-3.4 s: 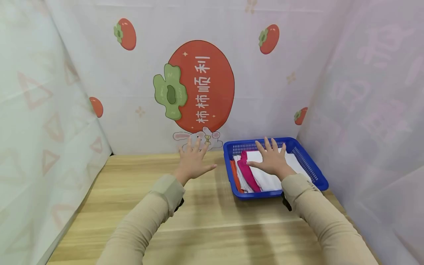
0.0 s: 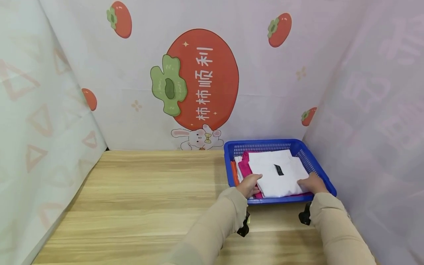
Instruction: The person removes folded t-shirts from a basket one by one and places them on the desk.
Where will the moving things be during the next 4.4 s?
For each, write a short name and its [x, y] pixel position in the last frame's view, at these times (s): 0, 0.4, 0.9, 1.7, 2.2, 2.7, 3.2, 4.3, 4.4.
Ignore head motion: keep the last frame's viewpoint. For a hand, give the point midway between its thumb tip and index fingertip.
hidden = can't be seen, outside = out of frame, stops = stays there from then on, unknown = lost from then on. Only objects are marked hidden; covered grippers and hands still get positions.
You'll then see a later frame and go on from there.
white t-shirt with black label: [277, 173] [278, 173] [278, 173] [266, 166] [246, 167] [224, 167] [204, 169] [186, 179] [187, 178]
left hand: [262, 176] [267, 178] [264, 176] [246, 167] [224, 168] [201, 168] [183, 170] [166, 178] [167, 178]

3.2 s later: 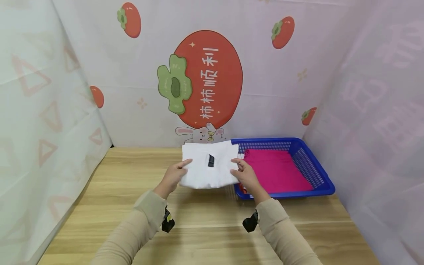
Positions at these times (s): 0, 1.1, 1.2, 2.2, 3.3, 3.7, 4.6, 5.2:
white t-shirt with black label: [210, 165] [191, 174] stops
left hand: [189, 166] [172, 174] [173, 173] [169, 178] [170, 166] [183, 163] [211, 166] [231, 170]
right hand: [231, 166] [210, 176] [210, 175] [209, 181] [211, 165] [218, 163] [241, 163] [259, 166]

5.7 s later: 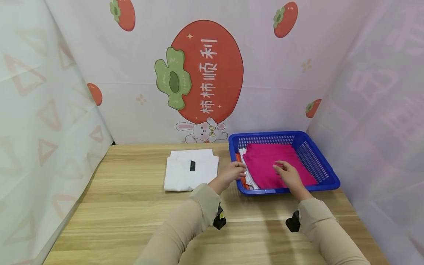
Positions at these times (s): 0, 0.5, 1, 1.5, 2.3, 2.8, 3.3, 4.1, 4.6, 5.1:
magenta t-shirt: [276, 166] [276, 166] [276, 166] [276, 166] [276, 166] [274, 165] [275, 166] [276, 163] [277, 160] [272, 157]
left hand: [247, 169] [258, 174] [262, 179] [261, 176] [257, 171] [262, 171] [265, 172] [263, 168] [260, 162] [252, 156]
right hand: [276, 164] [291, 165] unknown

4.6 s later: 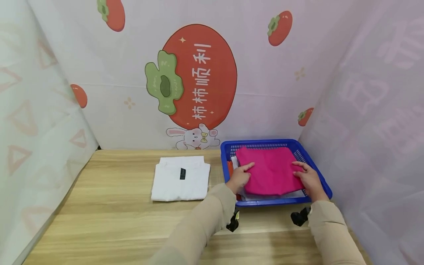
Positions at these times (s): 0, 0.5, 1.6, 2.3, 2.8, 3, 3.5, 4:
magenta t-shirt: [270, 171] [265, 167] [210, 170] [171, 175] [151, 181] [142, 182] [130, 184] [122, 185]
left hand: [253, 170] [245, 165] [188, 166] [148, 173] [128, 177] [120, 178] [108, 181] [98, 181]
right hand: [294, 167] [290, 165] [238, 170] [198, 172] [176, 177] [167, 179] [154, 185] [145, 190]

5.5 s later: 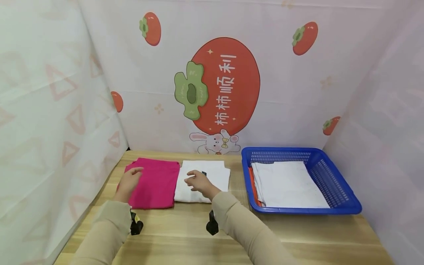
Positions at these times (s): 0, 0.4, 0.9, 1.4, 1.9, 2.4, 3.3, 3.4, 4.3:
left hand: [140, 171] [156, 165] [179, 169] [205, 172] [231, 176] [252, 179] [271, 188] [272, 192] [273, 195]
right hand: [185, 178] [203, 174] [222, 175] [244, 175] [268, 178] [288, 181] [312, 186] [313, 188] [314, 192]

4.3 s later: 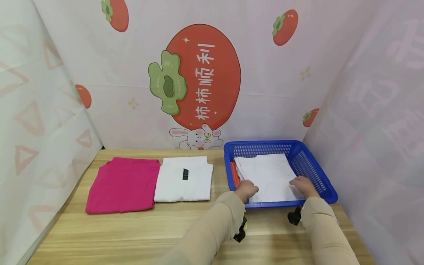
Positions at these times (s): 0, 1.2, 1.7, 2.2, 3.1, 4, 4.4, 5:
plain white t-shirt: [268, 177] [268, 178] [268, 178] [269, 178] [268, 174] [237, 183] [214, 191] [183, 204]
left hand: [256, 189] [255, 186] [255, 185] [253, 184] [250, 174] [214, 183] [191, 191] [158, 206]
right hand: [295, 185] [293, 183] [294, 182] [292, 177] [296, 168] [265, 179] [242, 188] [208, 201]

